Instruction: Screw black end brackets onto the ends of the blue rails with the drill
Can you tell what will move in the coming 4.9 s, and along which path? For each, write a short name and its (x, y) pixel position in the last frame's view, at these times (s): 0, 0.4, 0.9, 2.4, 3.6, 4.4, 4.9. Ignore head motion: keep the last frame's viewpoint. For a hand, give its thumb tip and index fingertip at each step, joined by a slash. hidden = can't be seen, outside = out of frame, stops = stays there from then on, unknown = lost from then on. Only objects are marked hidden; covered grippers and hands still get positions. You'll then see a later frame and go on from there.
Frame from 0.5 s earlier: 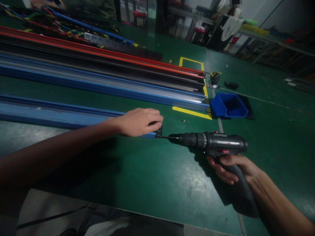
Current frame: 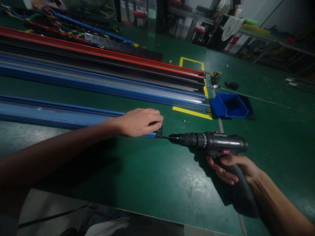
left hand: (161, 125)/(157, 128) (155, 142)/(164, 130) (153, 139)/(157, 133) stops
right hand: (222, 161)/(211, 163) (227, 158)/(205, 158) (230, 162)/(209, 161) (222, 160)/(212, 164) (221, 159)/(211, 166) (221, 160)/(212, 165) (222, 161)/(213, 166)

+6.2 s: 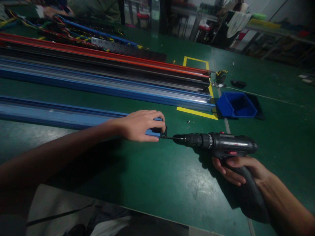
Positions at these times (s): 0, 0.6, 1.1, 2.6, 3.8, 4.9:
right hand: (229, 162)/(220, 168) (228, 162)/(220, 167) (228, 163)/(219, 166) (229, 163)/(218, 165) (230, 166)/(213, 164) (229, 164)/(219, 167)

